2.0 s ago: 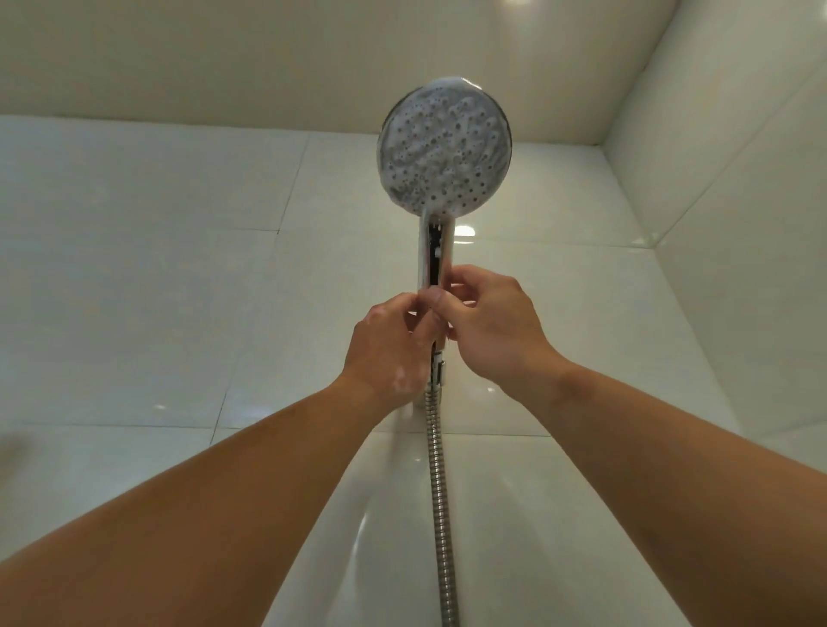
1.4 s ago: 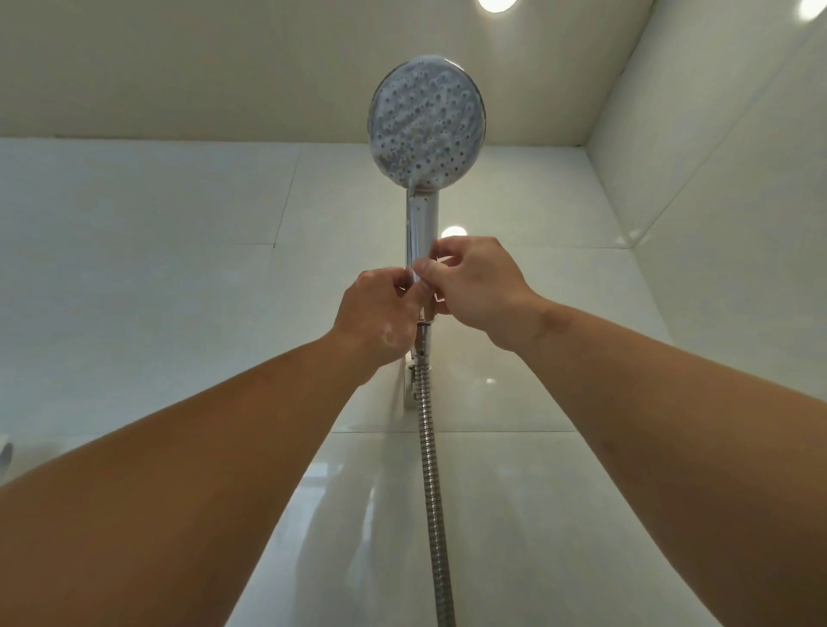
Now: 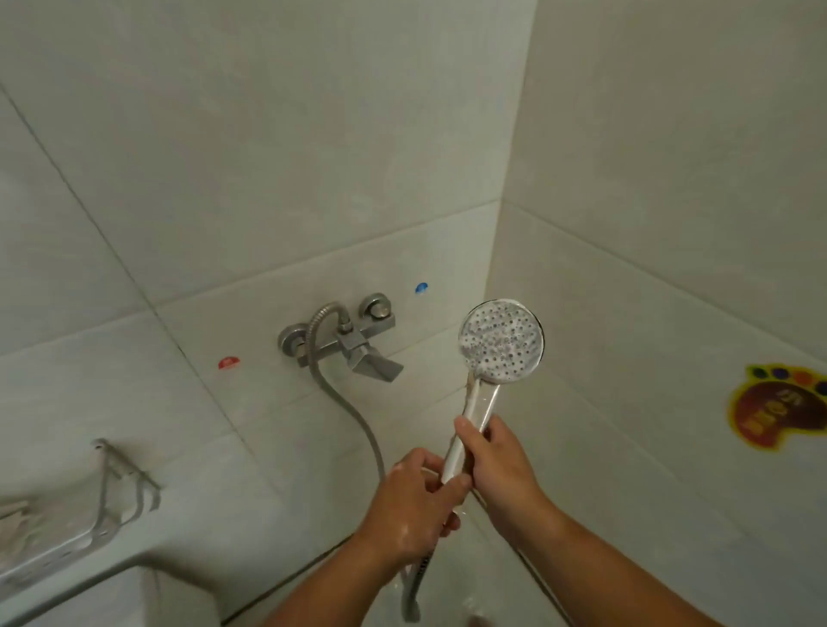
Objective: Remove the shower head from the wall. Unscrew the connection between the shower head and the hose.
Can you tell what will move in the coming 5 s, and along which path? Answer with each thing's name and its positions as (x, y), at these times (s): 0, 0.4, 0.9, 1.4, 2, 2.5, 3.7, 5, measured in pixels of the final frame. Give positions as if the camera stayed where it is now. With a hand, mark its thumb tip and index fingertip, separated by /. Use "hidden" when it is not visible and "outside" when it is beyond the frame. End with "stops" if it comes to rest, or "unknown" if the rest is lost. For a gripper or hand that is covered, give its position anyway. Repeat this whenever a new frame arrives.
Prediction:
chrome handheld shower head: (498, 357) (555, 374) (576, 344) (588, 341) (583, 345) (556, 334) (546, 328) (536, 331)
flexible metal shower hose: (366, 429) (291, 497) (409, 422) (385, 445) (356, 440) (367, 422) (364, 411) (354, 407)
left hand: (467, 478)/(452, 479) (490, 484)/(479, 501) (511, 448)/(511, 486) (508, 442)/(509, 468) (499, 455)/(491, 464) (461, 436)/(470, 465) (469, 436)/(460, 443) (425, 394)/(422, 407)
right hand: (460, 419)/(458, 430) (493, 415)/(501, 427) (506, 387)/(520, 407) (520, 379)/(529, 396) (517, 376)/(519, 393) (497, 367)/(498, 384) (487, 361)/(489, 377) (485, 371)/(492, 385)

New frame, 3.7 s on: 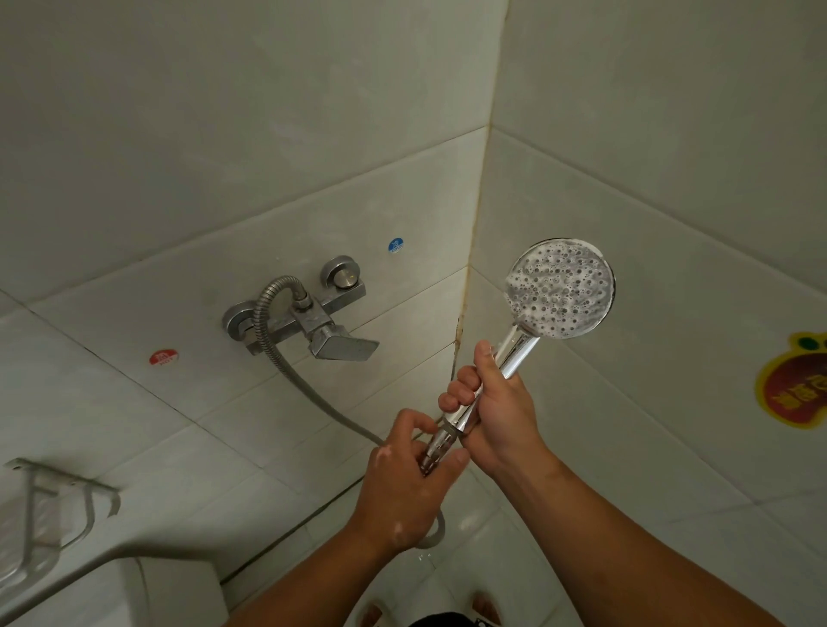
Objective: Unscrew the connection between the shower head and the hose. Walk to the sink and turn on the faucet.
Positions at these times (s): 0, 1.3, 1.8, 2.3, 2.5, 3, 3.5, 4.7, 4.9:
chrome handheld shower head: (550, 306) (538, 307) (531, 318) (486, 403) (475, 444) (462, 489) (457, 482) outside outside
flexible metal shower hose: (329, 410) (321, 398) (260, 426) (308, 406) (343, 448) (361, 505) (364, 511) outside outside
left hand: (456, 437)/(445, 445) (403, 381)/(401, 395) (381, 355)/(376, 366) (417, 473)/(410, 483) (426, 511)/(424, 514) (435, 544)/(434, 542) (434, 542)/(430, 539) outside outside
right hand: (476, 343)/(478, 363) (473, 350)/(481, 367) (469, 359)/(478, 376) (460, 428)/(464, 444) (461, 468)/(467, 478) (456, 510)/(461, 515) (453, 509)/(459, 515) outside outside

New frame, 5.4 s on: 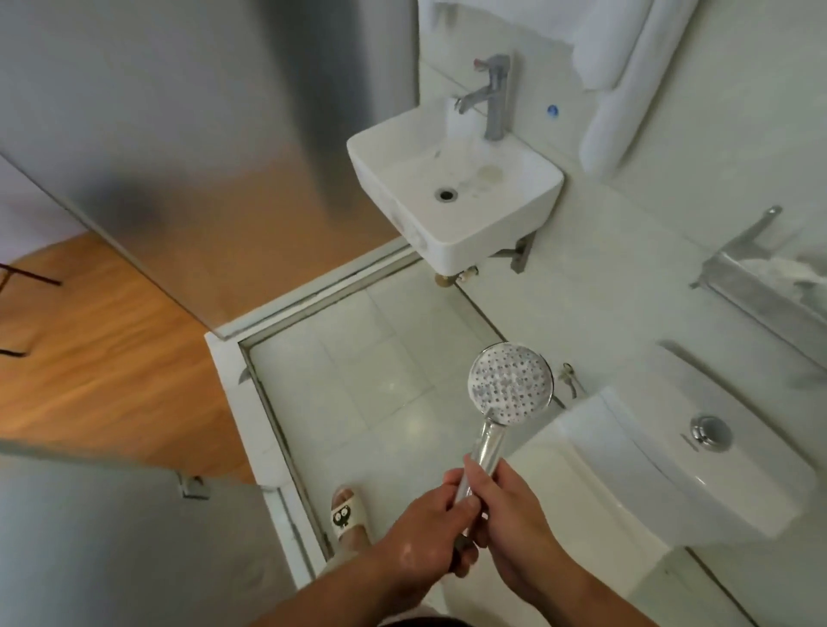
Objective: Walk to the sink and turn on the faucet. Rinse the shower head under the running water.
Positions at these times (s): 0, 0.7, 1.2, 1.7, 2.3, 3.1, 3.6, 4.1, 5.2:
chrome handheld shower head: (507, 397) (342, 201) (380, 128) (412, 122) (430, 127) (431, 122) (430, 122) (427, 122) (413, 127)
left hand: (478, 495)/(495, 489) (312, 245)/(318, 258) (349, 157)/(352, 165) (374, 137)/(376, 135) (391, 131)/(391, 141) (392, 127)/(398, 132) (391, 127)/(398, 132) (389, 126)/(394, 132) (375, 129)/(382, 133)
right hand: (470, 462)/(457, 475) (370, 258)/(372, 255) (432, 140)/(433, 140) (470, 88)/(484, 86) (478, 76)/(492, 69) (483, 75)/(495, 69) (483, 70)/(496, 66) (478, 68)/(498, 56) (439, 182)/(437, 182)

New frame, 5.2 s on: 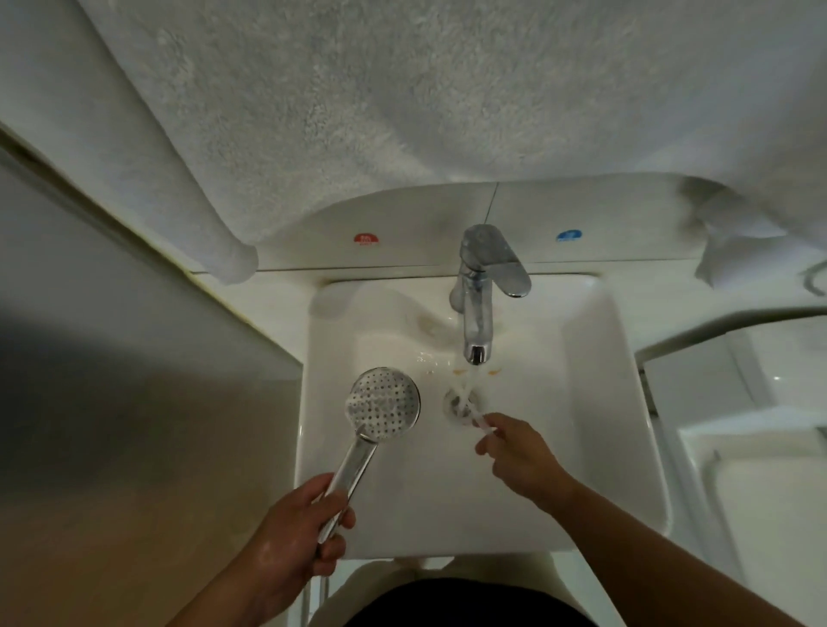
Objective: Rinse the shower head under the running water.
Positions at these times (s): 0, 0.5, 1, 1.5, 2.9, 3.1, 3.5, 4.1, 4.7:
chrome handheld shower head: (380, 415) (424, 418) (416, 430) (399, 435) (404, 433) (406, 433) (410, 430) (413, 429) (418, 428)
white toothbrush: (479, 419) (462, 411) (440, 424) (408, 422) (424, 439) (426, 440) (440, 446) (448, 429) (470, 420)
left hand: (346, 497)/(359, 486) (393, 493)/(403, 492) (385, 501)/(395, 503) (369, 501)/(381, 501) (369, 501)/(375, 499) (372, 499)/(377, 495) (380, 492)/(382, 486) (383, 492)/(384, 486) (387, 487)/(385, 479)
right hand: (491, 432)/(476, 430) (486, 422)/(467, 392) (461, 427)/(442, 404) (436, 429)/(416, 404) (455, 436)/(437, 414) (457, 440)/(441, 415) (476, 446)/(458, 419) (473, 441)/(454, 416) (484, 444)/(468, 417)

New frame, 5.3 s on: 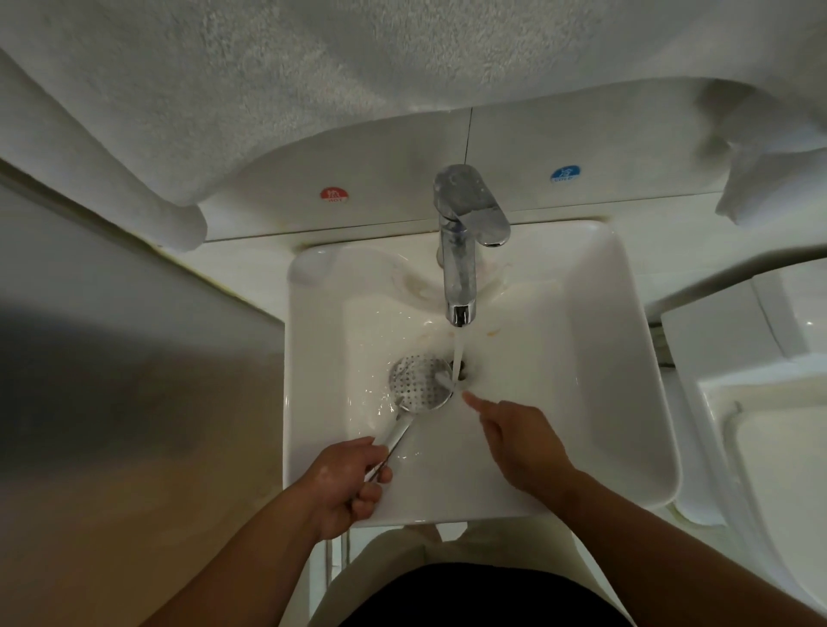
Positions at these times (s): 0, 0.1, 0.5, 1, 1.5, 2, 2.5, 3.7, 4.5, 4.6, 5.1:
chrome handheld shower head: (416, 393) (415, 394) (415, 398) (414, 400) (414, 401) (412, 404) (406, 409) stops
white toothbrush: (459, 390) (440, 407) (445, 395) (429, 418) (434, 425) (429, 391) (404, 409) (427, 420) (445, 405) (435, 420) (422, 419)
left hand: (386, 455)/(389, 446) (386, 456)/(391, 449) (383, 460)/(391, 456) (381, 463)/(389, 459) (380, 464)/(389, 461) (374, 470)/(383, 469) (362, 468)/(376, 463) (361, 475)/(369, 471) (358, 466)/(362, 464) stops
right hand: (472, 419)/(452, 392) (467, 419)/(447, 392) (460, 419)/(440, 394) (464, 419)/(444, 394) (467, 426)/(447, 401) (441, 407)/(424, 390) (430, 409)/(411, 389) (458, 423)/(442, 396) (471, 422)/(451, 397) (473, 423)/(452, 400) (449, 424)/(428, 403)

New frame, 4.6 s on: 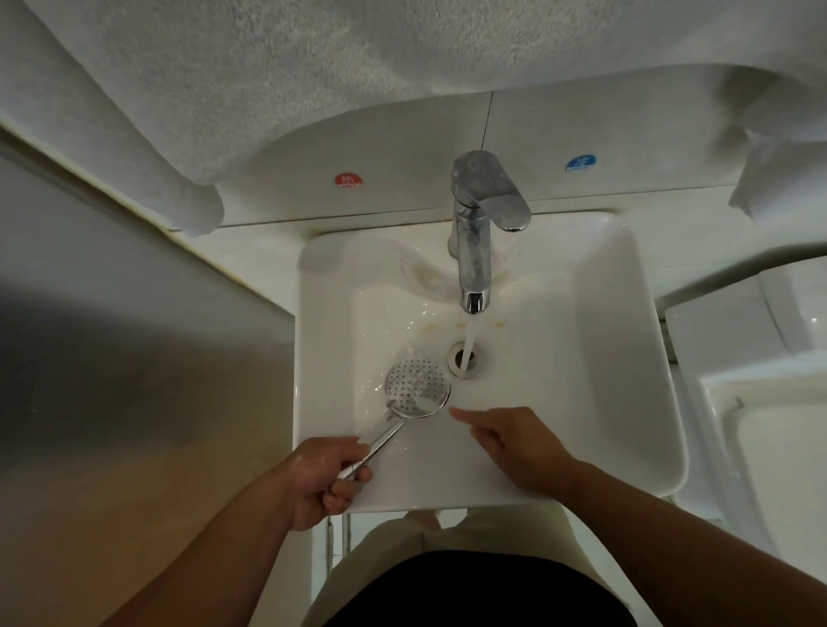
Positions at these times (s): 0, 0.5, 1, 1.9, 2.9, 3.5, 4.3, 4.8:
chrome handheld shower head: (411, 398) (411, 397) (412, 399) (446, 400) (458, 399) (456, 379) (462, 373) (469, 369)
white toothbrush: (443, 408) (430, 407) (438, 383) (472, 377) (476, 383) (476, 381) (464, 382) (496, 366)
left hand: (366, 453)/(369, 453) (367, 455)/(374, 454) (373, 459)/(379, 458) (395, 450)/(408, 447) (407, 444)/(419, 435) (412, 423)/(418, 417) (416, 419)/(425, 418) (431, 423)/(433, 429)
right hand: (480, 413)/(460, 389) (457, 413)/(436, 392) (452, 402)/(436, 382) (491, 394)/(477, 373) (498, 397)/(477, 376) (495, 397)/(476, 375) (490, 387)/(471, 366) (507, 395)/(486, 370)

